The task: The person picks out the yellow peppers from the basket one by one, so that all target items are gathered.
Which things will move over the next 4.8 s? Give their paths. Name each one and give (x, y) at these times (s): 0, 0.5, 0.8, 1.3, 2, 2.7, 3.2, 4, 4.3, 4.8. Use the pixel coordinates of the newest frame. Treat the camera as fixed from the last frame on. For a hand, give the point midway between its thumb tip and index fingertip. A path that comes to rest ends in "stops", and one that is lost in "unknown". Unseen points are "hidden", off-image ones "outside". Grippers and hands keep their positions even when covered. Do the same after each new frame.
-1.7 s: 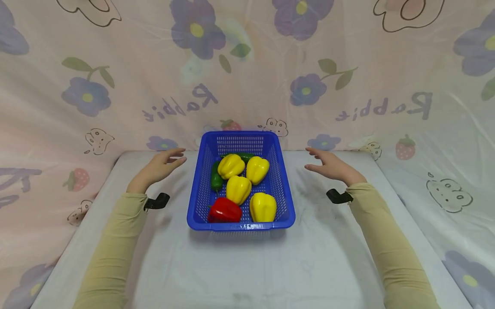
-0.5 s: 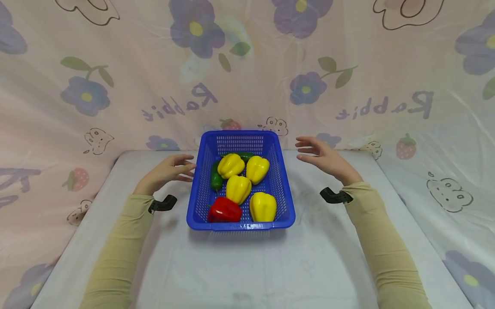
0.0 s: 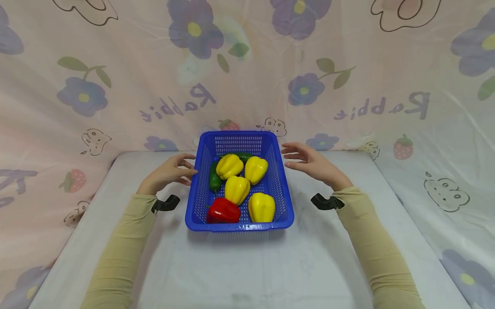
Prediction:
right hand: (287, 155) (275, 162) (267, 169) (264, 180) (257, 192) (254, 194) (256, 198) stops

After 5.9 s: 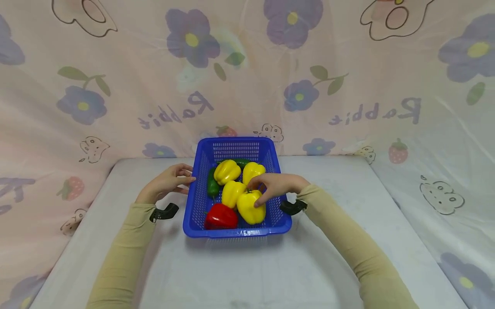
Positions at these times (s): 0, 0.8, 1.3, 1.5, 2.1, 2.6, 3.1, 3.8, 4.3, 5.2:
yellow bell pepper: (251, 207) (259, 187) (269, 173) (273, 169) (284, 163) (284, 169) stops
blue plastic basket: (237, 189) (237, 189) (236, 189) (233, 189) (224, 190) stops
left hand: (195, 176) (195, 176) (194, 176) (191, 177) (183, 178) stops
right hand: (252, 198) (262, 179) (276, 163) (280, 160) (291, 155) (293, 161) stops

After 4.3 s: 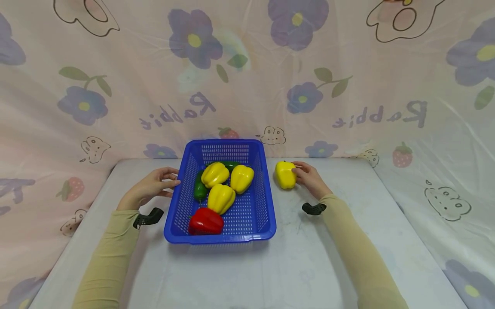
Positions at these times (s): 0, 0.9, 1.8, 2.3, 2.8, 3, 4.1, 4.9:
right hand: (295, 166) (294, 164) (297, 165) (305, 161) (309, 154) (309, 152) (295, 143) (277, 142)

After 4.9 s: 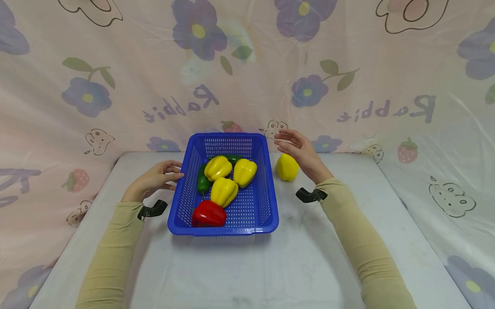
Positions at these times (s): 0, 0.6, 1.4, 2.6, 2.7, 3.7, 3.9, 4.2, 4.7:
right hand: (281, 136) (263, 140) (244, 148) (230, 166) (230, 166) (227, 174) (227, 176) stops

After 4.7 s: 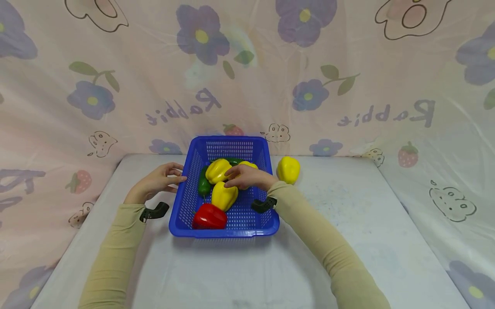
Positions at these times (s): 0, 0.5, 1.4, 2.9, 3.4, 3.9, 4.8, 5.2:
yellow bell pepper: (224, 196) (223, 196) (221, 195) (221, 195) (222, 195) (224, 193) (234, 187) (235, 187)
right hand: (226, 182) (225, 183) (225, 185) (225, 189) (225, 188) (228, 184) (239, 178) (240, 178)

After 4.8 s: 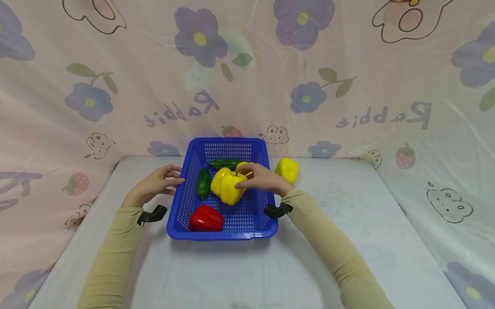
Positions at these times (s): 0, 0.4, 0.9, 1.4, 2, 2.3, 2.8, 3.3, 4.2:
yellow bell pepper: (232, 189) (234, 189) (235, 188) (241, 181) (243, 180) (243, 179) (245, 178) (250, 176) (279, 173)
right hand: (237, 180) (239, 179) (239, 178) (244, 171) (246, 170) (248, 169) (251, 169) (256, 165) (287, 161)

